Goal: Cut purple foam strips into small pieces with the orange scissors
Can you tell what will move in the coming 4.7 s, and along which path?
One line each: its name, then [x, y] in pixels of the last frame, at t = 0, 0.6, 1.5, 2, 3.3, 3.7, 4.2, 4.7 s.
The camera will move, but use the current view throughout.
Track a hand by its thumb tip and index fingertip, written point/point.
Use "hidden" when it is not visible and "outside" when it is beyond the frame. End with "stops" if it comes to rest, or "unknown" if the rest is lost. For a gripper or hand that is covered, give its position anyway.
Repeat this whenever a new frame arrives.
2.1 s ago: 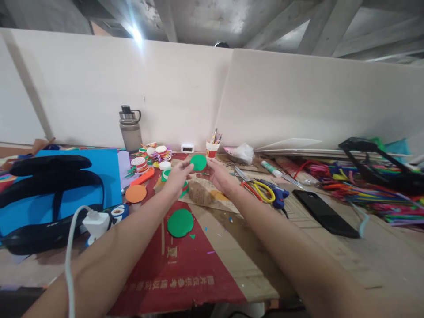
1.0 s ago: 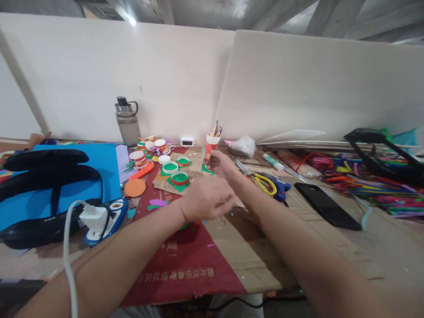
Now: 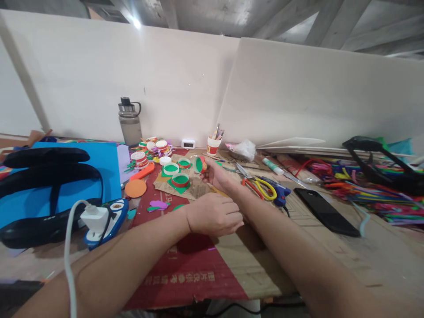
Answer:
small red cup ring with green foam: [201, 164] [203, 167] [203, 170] [195, 176] stops
white paper cup bottom: [165, 161] [165, 161] [165, 161] [165, 161] [175, 140] [186, 147] [175, 155] [176, 155]
white paper cup bottom: hidden hidden hidden hidden hidden [191, 148] [196, 169] [195, 170]
left hand: [244, 223]/[232, 222] [235, 213]/[226, 212] [198, 161]/[198, 169] [235, 192]/[231, 198] [179, 143]/[181, 152] [184, 143]/[189, 147] [171, 147]/[177, 153] [174, 147]/[177, 155]
right hand: [203, 159]/[200, 167] [198, 171]/[199, 166] unknown

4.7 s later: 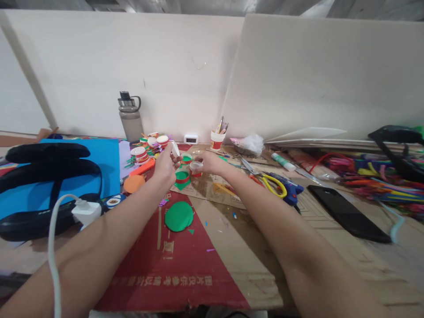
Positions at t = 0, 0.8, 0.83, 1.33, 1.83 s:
white paper cup bottom: [175, 149] [167, 145] stops
left hand: [172, 141]/[175, 149] [164, 139]/[169, 143] [163, 138]/[168, 142] [160, 137]/[165, 142] [165, 139]/[171, 143]

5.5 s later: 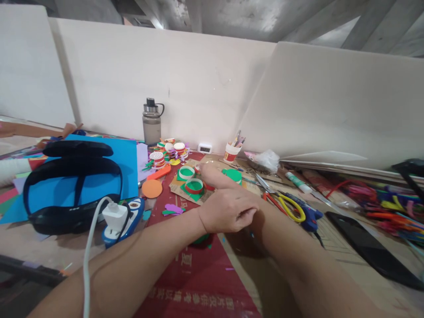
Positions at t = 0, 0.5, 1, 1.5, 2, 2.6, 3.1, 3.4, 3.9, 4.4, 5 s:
red cup ring on green foam square: [194, 187] [194, 187] [193, 188] [217, 164] [237, 177] [231, 175] [233, 151] [197, 134] [207, 132] [222, 133] [250, 139]
orange-handled scissors: [268, 193] [268, 193] [268, 193] [268, 193] [268, 193] [268, 193] [268, 193] [268, 193] [269, 196] [292, 174] [281, 178]
left hand: [254, 211]/[254, 212] [253, 210]/[254, 211] [256, 217]/[259, 217] [248, 193]/[251, 193] [244, 176]/[243, 174] [235, 172]/[232, 168] [237, 154]/[234, 152] [199, 137]/[200, 137] [209, 137]/[206, 134] [223, 136]/[220, 135] [253, 144]/[248, 142]
right hand: [198, 176]/[198, 176] [204, 168]/[201, 172] [197, 180]/[198, 182] [228, 167]/[228, 164] [252, 172]/[249, 171] [249, 165]/[240, 171] [271, 153]/[257, 157] [269, 177]/[271, 177] [275, 197]/[278, 190] [282, 178]/[285, 165] [268, 176]/[268, 169]

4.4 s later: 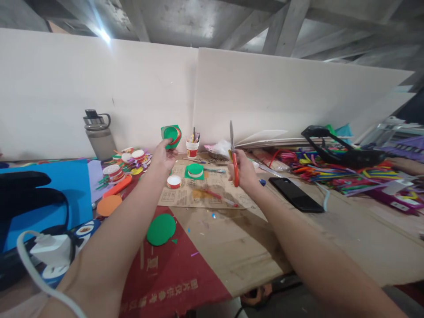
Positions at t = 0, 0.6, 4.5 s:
red cup ring on green foam square: [172, 136] [194, 137] [185, 148]
orange-handled scissors: [234, 159] [224, 165] [219, 183]
left hand: [172, 139]/[169, 139] [195, 141]/[192, 140] [189, 151]/[190, 145]
right hand: [227, 164]/[228, 153] [213, 165]/[214, 159] [220, 177]/[226, 175]

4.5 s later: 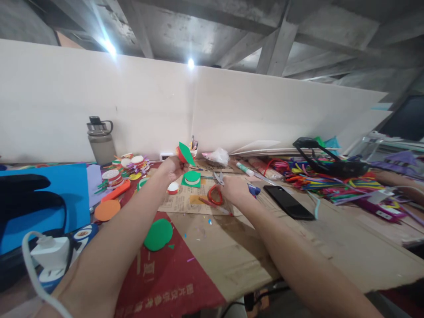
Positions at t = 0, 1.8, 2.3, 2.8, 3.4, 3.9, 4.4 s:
red cup ring on green foam square: [185, 155] hidden [156, 179] stops
left hand: [189, 158]/[189, 152] [146, 126]/[132, 115] [144, 123]/[133, 111] [146, 124]/[131, 120] [146, 125]/[134, 124] [149, 125]/[138, 118] [152, 126]/[138, 110]

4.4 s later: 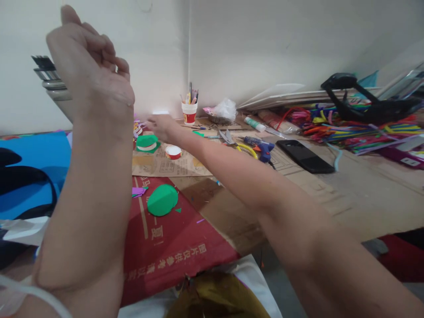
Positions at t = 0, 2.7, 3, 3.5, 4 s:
paper ring topped with green foam: [198, 134] [188, 139] [188, 138] [139, 128] hidden
left hand: [110, 45]/outside [113, 42]/[88, 32] [110, 50]/[75, 22] [102, 49]/[66, 19] [113, 47]/[79, 21]

